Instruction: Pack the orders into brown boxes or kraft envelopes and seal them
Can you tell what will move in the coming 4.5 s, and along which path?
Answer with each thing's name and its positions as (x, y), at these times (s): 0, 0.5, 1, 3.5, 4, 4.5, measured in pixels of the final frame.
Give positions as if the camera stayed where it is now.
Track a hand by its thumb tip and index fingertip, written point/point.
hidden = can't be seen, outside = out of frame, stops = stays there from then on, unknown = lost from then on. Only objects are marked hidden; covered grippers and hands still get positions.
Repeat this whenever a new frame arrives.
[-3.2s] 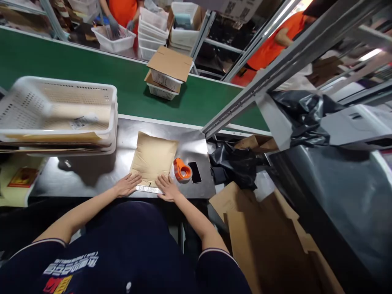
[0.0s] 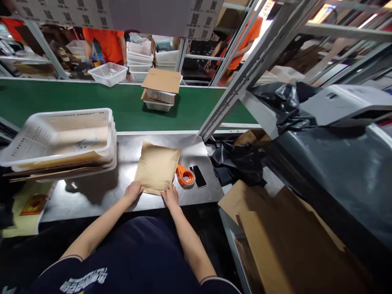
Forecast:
kraft padded envelope: (157, 167) (158, 171) (151, 176) (145, 164) (143, 165) (141, 166)
left hand: (143, 189)/(141, 189) (136, 188)/(135, 189) (137, 190)/(140, 179) (159, 176)/(155, 177) unknown
right hand: (163, 192)/(164, 192) (166, 190)/(168, 190) (162, 187)/(165, 173) unknown

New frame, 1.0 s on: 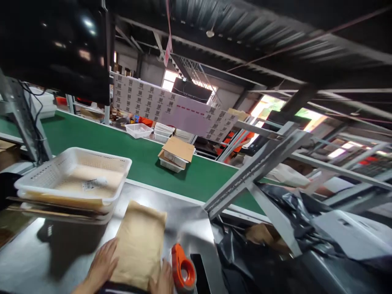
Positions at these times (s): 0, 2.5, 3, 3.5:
kraft padded envelope: (140, 243) (142, 226) (141, 228) (139, 229)
left hand: (117, 262)/(127, 244) (155, 253)/(149, 251) unknown

